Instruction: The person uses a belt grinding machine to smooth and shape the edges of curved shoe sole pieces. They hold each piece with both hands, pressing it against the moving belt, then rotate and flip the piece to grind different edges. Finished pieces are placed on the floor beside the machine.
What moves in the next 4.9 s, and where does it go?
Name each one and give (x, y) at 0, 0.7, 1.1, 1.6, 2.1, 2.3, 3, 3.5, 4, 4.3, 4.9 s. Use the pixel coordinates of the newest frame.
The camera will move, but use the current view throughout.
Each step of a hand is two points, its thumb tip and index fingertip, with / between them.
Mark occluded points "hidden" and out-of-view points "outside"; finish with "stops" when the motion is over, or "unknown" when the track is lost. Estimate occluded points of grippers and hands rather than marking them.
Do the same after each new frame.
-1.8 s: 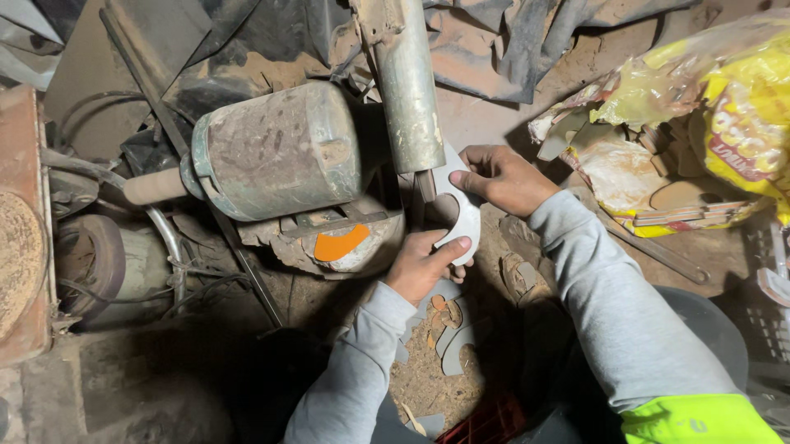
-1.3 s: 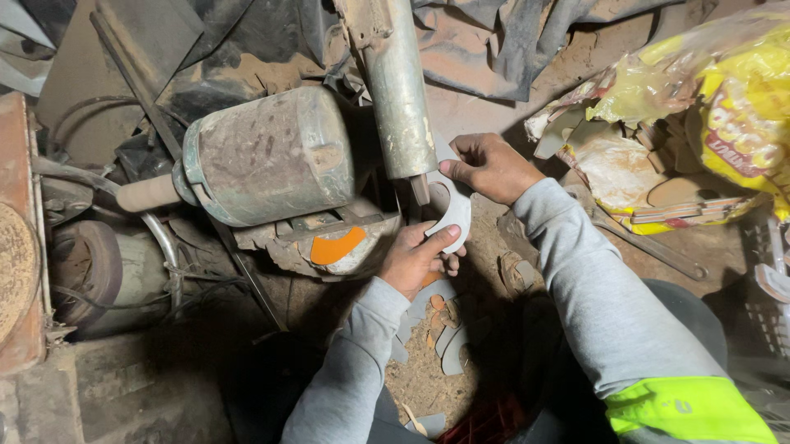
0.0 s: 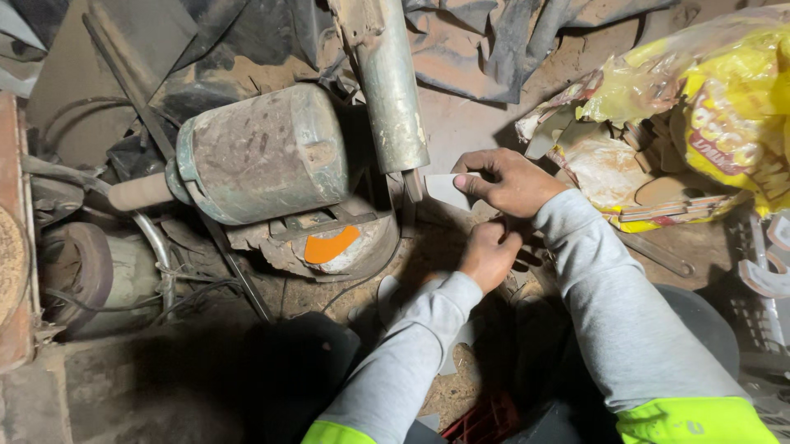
curved gray sole piece: (462, 197) (442, 177) (441, 179) (447, 200) (439, 191) (456, 211) (455, 198) (444, 179) (445, 201) (453, 235) (447, 192)
left hand: (517, 236)/(518, 241) (498, 215)/(498, 224) (492, 215)/(490, 227) (448, 227)/(463, 226) (432, 212)/(448, 210) (460, 250)/(459, 236) (477, 220)/(487, 217) (463, 193)/(475, 191) (467, 218)/(479, 212) (478, 264)/(475, 260) (470, 210)/(481, 209)
right hand: (456, 186)/(458, 188) (433, 160)/(443, 165) (432, 158)/(441, 161) (429, 164)/(438, 167) (423, 145)/(439, 152) (443, 184)/(463, 179) (447, 163)/(461, 167) (431, 141)/(444, 144) (433, 165)/(446, 164) (451, 211)/(463, 204) (434, 154)/(445, 157)

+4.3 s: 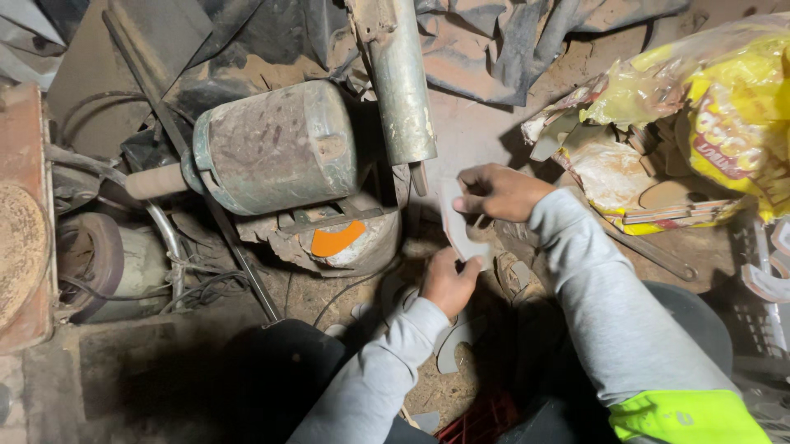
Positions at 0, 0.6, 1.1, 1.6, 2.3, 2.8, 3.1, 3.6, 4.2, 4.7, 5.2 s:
curved gray sole piece: (456, 227) (450, 185) (446, 164) (454, 215) (464, 225) (472, 225) (478, 207) (447, 176) (431, 176) (425, 178) (433, 170)
left hand: (479, 256)/(477, 253) (472, 202)/(483, 203) (463, 181)/(473, 180) (478, 247)/(486, 243) (447, 267)/(451, 255) (459, 245)/(457, 231) (464, 246)/(453, 221) (455, 224)/(448, 197) (443, 202)/(444, 196) (437, 199)/(439, 197) (441, 207)/(434, 197)
right hand: (454, 203)/(466, 197) (438, 147)/(449, 151) (434, 129)/(444, 132) (443, 188)/(453, 187) (513, 220)/(515, 204) (476, 237)/(472, 233) (477, 193)/(475, 194) (459, 183)/(454, 168) (438, 172)/(433, 149) (430, 170)/(429, 150) (441, 183)/(440, 165)

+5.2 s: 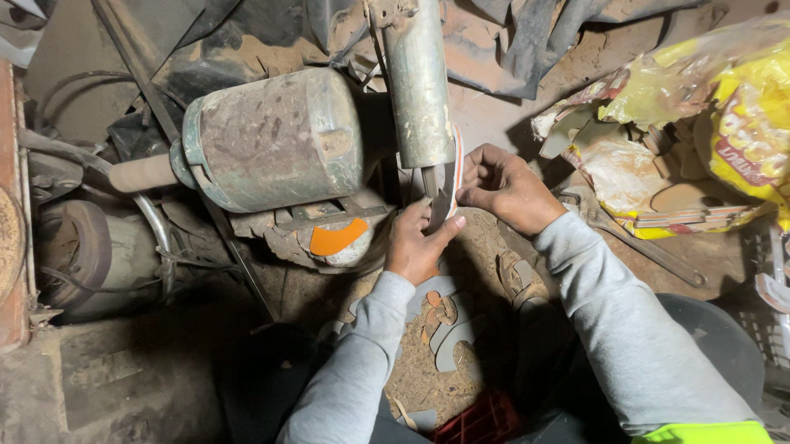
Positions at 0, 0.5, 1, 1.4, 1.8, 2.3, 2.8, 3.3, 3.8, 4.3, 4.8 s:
curved gray sole piece: (453, 181) (438, 189) (451, 189) (443, 190) (440, 189) (453, 223) (450, 205) (444, 203) (475, 253) (450, 211) (460, 220)
left hand: (460, 222)/(452, 209) (452, 207)/(454, 205) (456, 228)/(449, 208) (452, 214)/(454, 206) (450, 207)/(455, 204) (468, 269)/(456, 238) (463, 232)/(462, 216) (457, 226)/(459, 208) (482, 293)/(454, 250) (466, 256)/(460, 221) (469, 271)/(449, 236)
right hand: (462, 196)/(462, 176) (448, 187)/(450, 161) (454, 206)/(456, 182) (454, 195)/(455, 167) (450, 185)/(454, 157) (465, 249)/(464, 215) (460, 207)/(458, 188) (450, 199)/(452, 184) (490, 280)/(473, 234) (464, 222)/(459, 197) (474, 239)/(472, 213)

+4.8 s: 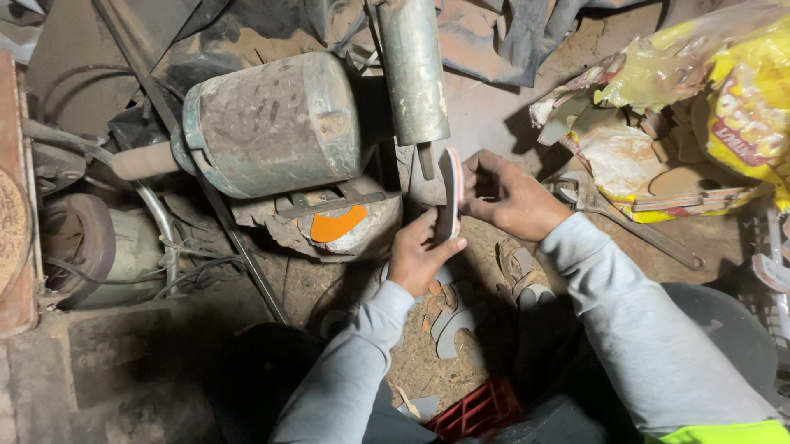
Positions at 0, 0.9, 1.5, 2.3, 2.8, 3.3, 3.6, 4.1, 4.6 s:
curved gray sole piece: (451, 192) (446, 192) (480, 209) (450, 164) (434, 171) (449, 163) (434, 171) (444, 181) (437, 167)
left hand: (461, 242)/(442, 211) (463, 242)/(457, 219) (471, 253)/(456, 216) (456, 212)/(451, 175) (441, 200)/(441, 167) (452, 212)/(448, 177) (441, 200)/(446, 172) (449, 228)/(441, 193) (444, 204)/(447, 177)
right hand: (463, 209)/(461, 184) (459, 206)/(456, 185) (499, 215)/(483, 156) (453, 177)/(458, 156) (438, 166)/(442, 148) (450, 173)/(451, 151) (439, 165)/(444, 147) (445, 193)/(441, 168) (442, 169)/(448, 149)

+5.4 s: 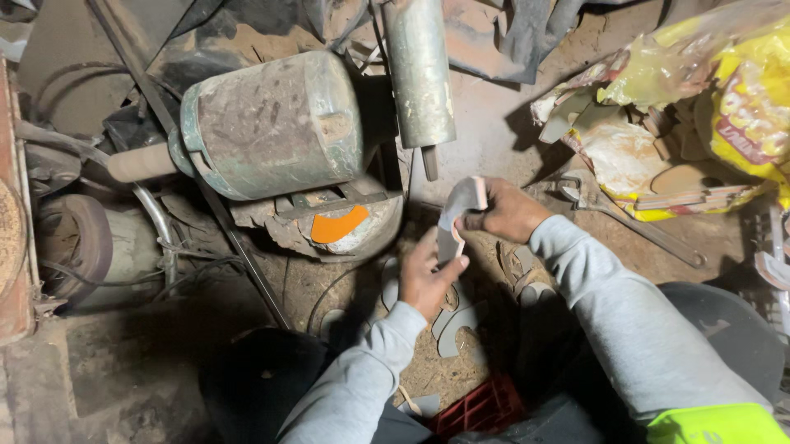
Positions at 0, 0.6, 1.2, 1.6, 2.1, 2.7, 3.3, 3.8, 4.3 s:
curved gray sole piece: (453, 215) (439, 179) (448, 219) (449, 182) (441, 186) (446, 195) (450, 219) (444, 198) (444, 212)
left hand: (465, 260)/(448, 224) (448, 209)/(453, 190) (463, 269)/(447, 237) (461, 232)/(454, 200) (453, 226)/(458, 216) (459, 244)/(458, 224) (466, 269)/(454, 237) (457, 243)/(461, 230) (448, 262)/(417, 226)
right hand: (458, 224)/(454, 203) (444, 166)/(453, 155) (456, 229)/(450, 217) (453, 180)/(458, 167) (446, 178)/(446, 165) (452, 189)/(456, 178) (461, 221)/(458, 200) (445, 184)/(450, 181) (482, 222)/(470, 206)

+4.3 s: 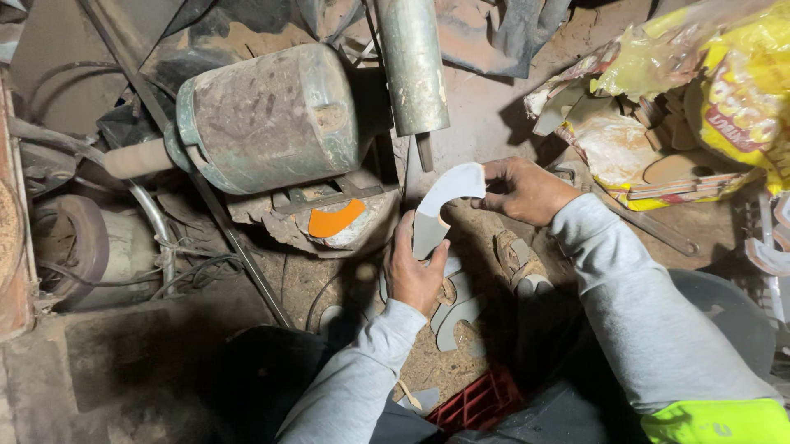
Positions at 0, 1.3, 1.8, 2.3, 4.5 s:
curved gray sole piece: (439, 197) (433, 167) (470, 201) (466, 254) hidden
left hand: (445, 245)/(414, 212) (441, 191)/(441, 168) (440, 239)/(425, 197) (428, 248)/(434, 222) (397, 235)/(387, 230)
right hand: (477, 206)/(465, 191) (437, 154)/(438, 134) (486, 190)/(470, 177) (505, 288)/(490, 270) (726, 292)/(750, 286)

